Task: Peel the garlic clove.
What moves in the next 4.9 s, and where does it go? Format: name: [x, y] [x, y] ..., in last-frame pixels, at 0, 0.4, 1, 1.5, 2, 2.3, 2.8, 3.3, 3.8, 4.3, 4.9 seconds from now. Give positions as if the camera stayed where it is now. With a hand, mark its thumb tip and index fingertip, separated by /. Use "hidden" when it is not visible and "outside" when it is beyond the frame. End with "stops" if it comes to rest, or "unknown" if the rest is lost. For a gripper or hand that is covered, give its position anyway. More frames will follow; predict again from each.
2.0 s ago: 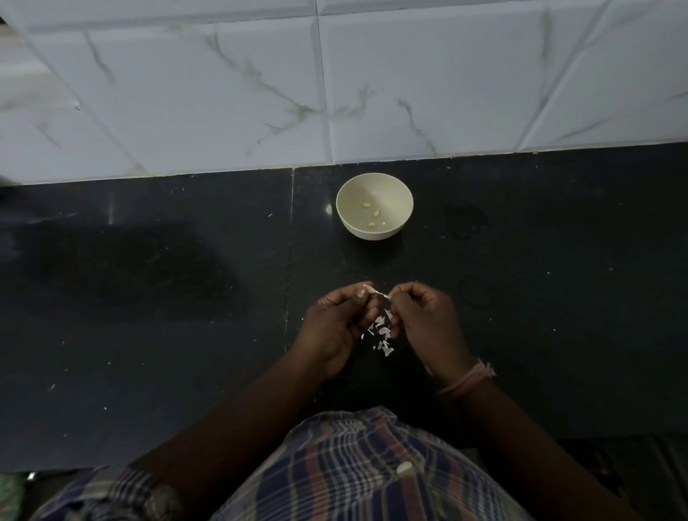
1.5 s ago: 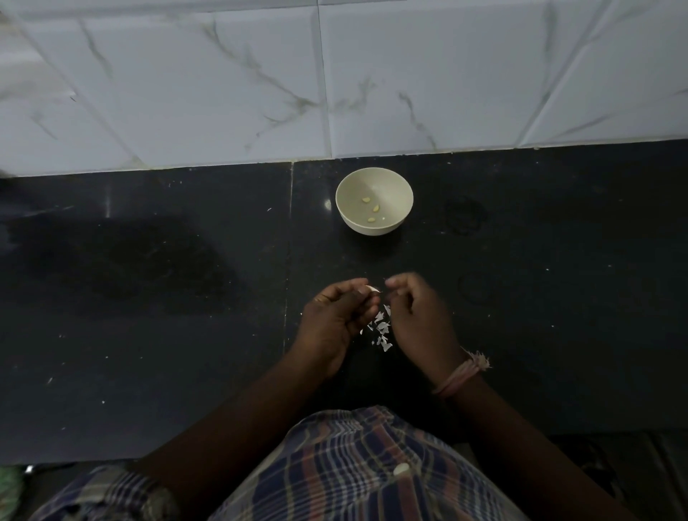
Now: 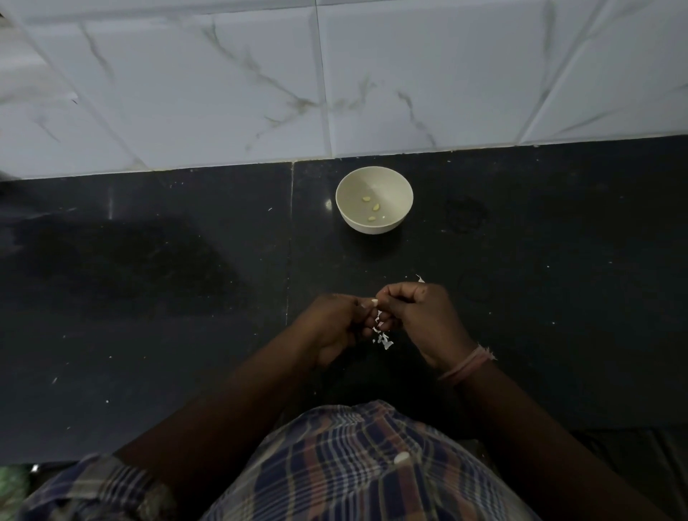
garlic clove: [374, 303] [371, 300] [366, 294] [386, 299] [377, 306] [375, 301] [375, 287] [380, 279] [382, 282] [370, 271] [374, 283]
left hand: [366, 311]/[381, 310] [366, 311]/[376, 309] [364, 309]/[374, 294] [384, 309]/[391, 304] [377, 311]/[385, 308] [374, 307]/[385, 302] [371, 293]/[378, 288] [376, 284]/[379, 283] [375, 284]/[381, 284] [372, 278]/[379, 274] [373, 287]/[383, 288]
right hand: [380, 301]/[375, 306] [376, 299]/[372, 301] [372, 294]/[364, 293] [396, 294]/[387, 296] [392, 297]/[383, 303] [400, 295]/[397, 295] [387, 286]/[382, 282] [388, 280]/[383, 281] [385, 284]/[381, 285] [385, 277]/[383, 271] [380, 290]/[373, 276]

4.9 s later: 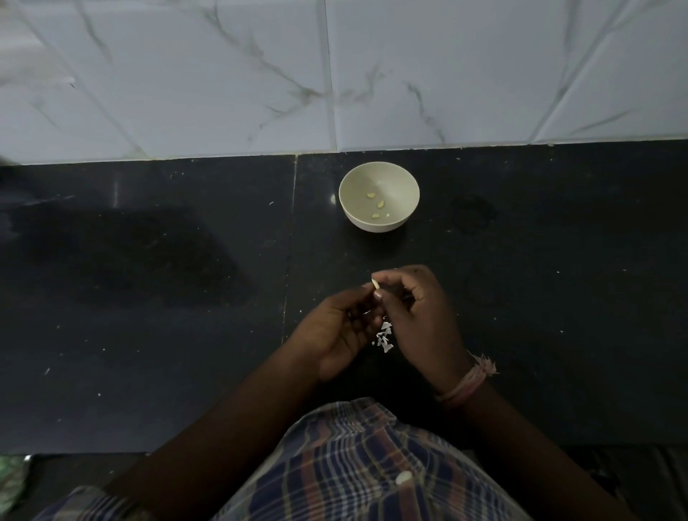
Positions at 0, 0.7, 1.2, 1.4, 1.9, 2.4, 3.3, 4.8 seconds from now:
right hand: [381, 292]/[374, 277] [378, 296]/[375, 287] [392, 283]/[380, 286] [405, 271]/[386, 295] [383, 291]/[379, 282] [387, 288]/[382, 283] [389, 286]/[383, 284] [385, 289]/[382, 290]

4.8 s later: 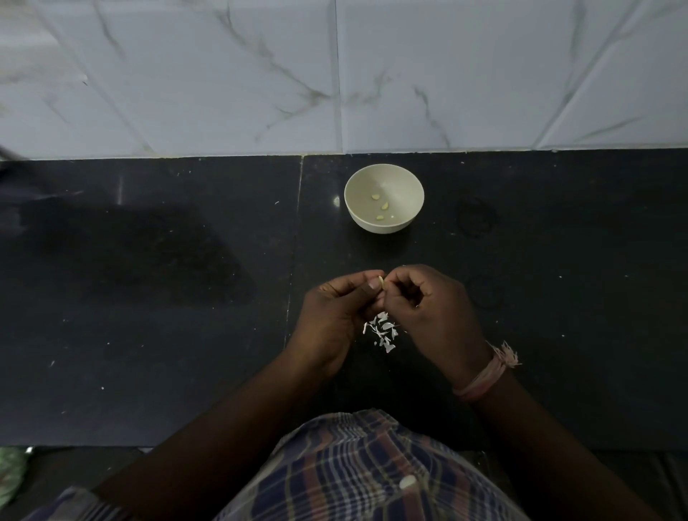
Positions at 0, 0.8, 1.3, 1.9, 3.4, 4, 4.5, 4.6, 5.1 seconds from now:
garlic clove: [382, 280] [390, 287] [381, 287] [376, 275] [379, 270] [389, 261] [396, 255] [396, 256] [390, 257]
left hand: [376, 287]/[383, 278] [386, 290]/[397, 282] [377, 281]/[385, 279] [368, 274]/[378, 272] [373, 271]/[381, 271] [365, 275]/[373, 281] [377, 268]/[384, 257] [383, 266]/[389, 256] [384, 260]/[391, 259]
right hand: [389, 289]/[386, 290] [400, 281]/[390, 287] [408, 285]/[405, 284] [381, 280]/[377, 270] [389, 274]/[384, 265] [392, 263]/[388, 250] [402, 253]/[394, 254] [402, 251]/[393, 257] [398, 248]/[386, 261]

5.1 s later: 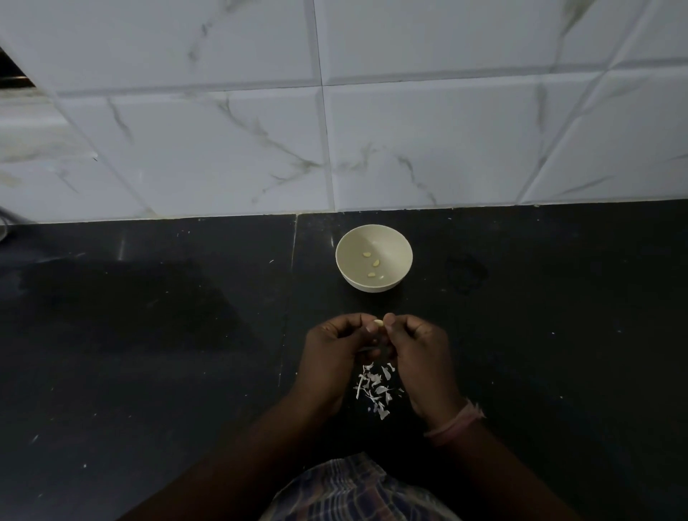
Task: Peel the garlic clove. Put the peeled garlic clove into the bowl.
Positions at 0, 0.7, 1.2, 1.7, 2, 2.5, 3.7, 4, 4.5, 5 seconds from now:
garlic clove: [380, 322] [377, 304] [376, 275] stops
left hand: [372, 328]/[379, 326] [370, 304]/[380, 306] [364, 279]/[370, 285] [354, 307]/[360, 304] [384, 342]/[394, 336] [414, 372]/[418, 371] [396, 361]/[392, 357] [390, 361]/[389, 355] [384, 366]/[386, 359] [381, 361]/[385, 348]
right hand: [386, 316]/[375, 328] [381, 309]/[378, 302] [381, 279]/[380, 280] [399, 283]/[395, 283] [435, 335]/[425, 324] [441, 368]/[432, 363] [399, 355]/[396, 354] [392, 354]/[388, 354] [386, 359]/[379, 363] [388, 354]/[378, 361]

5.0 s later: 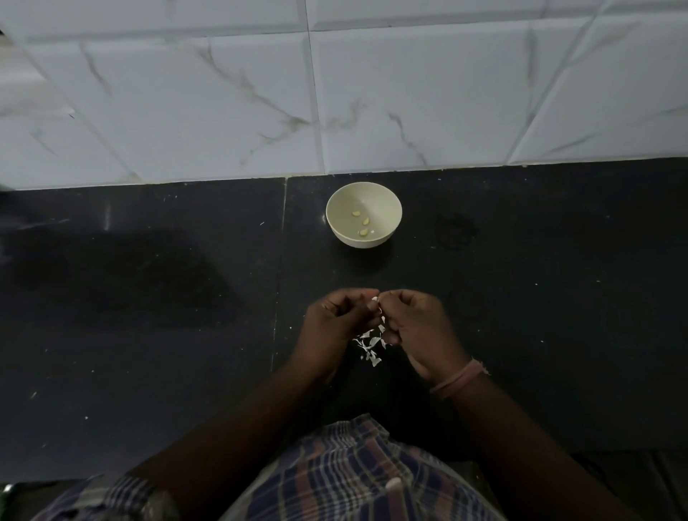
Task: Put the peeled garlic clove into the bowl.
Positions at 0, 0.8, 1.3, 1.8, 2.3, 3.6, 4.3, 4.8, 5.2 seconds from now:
garlic clove: [376, 300] [349, 298] [352, 302] [364, 298] [365, 302] [362, 303] stops
left hand: [373, 306]/[377, 295] [350, 306]/[349, 294] [352, 309]/[352, 297] [361, 308]/[363, 296] [358, 306]/[366, 306] [356, 309]/[366, 311] [361, 313]/[365, 301] [354, 310]/[358, 304] [354, 310]/[358, 302]
right hand: [380, 299]/[370, 306] [381, 307]/[376, 311] [358, 305]/[358, 302] [375, 301]/[372, 299] [379, 307]/[369, 305] [375, 301]/[368, 305] [381, 300]/[376, 298] [368, 305]/[362, 298] [368, 302]/[362, 300]

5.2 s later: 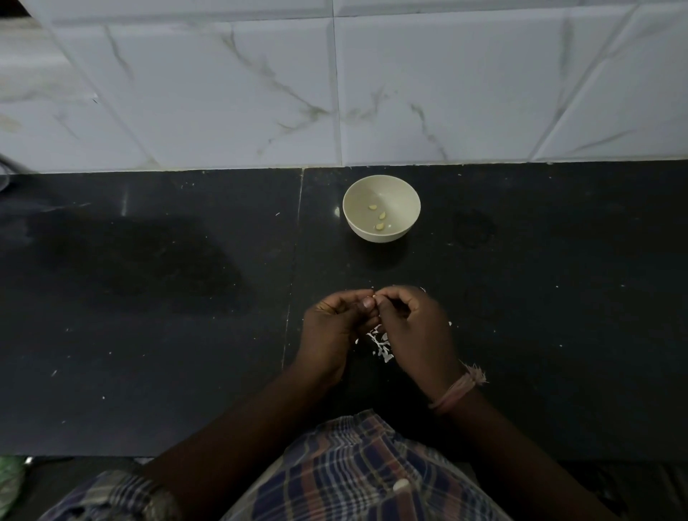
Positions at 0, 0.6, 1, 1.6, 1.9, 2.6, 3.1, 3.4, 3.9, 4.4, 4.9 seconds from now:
left hand: [369, 305]/[373, 297] [368, 301]/[374, 297] [371, 301]/[374, 296] [372, 299]/[376, 298] [373, 302]/[380, 299] [378, 307]/[384, 299] [365, 314]/[375, 299] [363, 317]/[380, 298] [354, 302]/[360, 299] [364, 300]/[375, 291] [370, 295]/[376, 293]
right hand: [383, 298]/[378, 296] [381, 302]/[375, 295] [382, 300]/[383, 293] [380, 301]/[381, 297] [381, 306]/[382, 305] [386, 301]/[386, 307] [397, 310]/[388, 300] [384, 330]/[373, 293] [380, 312]/[380, 295] [379, 294]/[376, 292] [383, 290]/[383, 286]

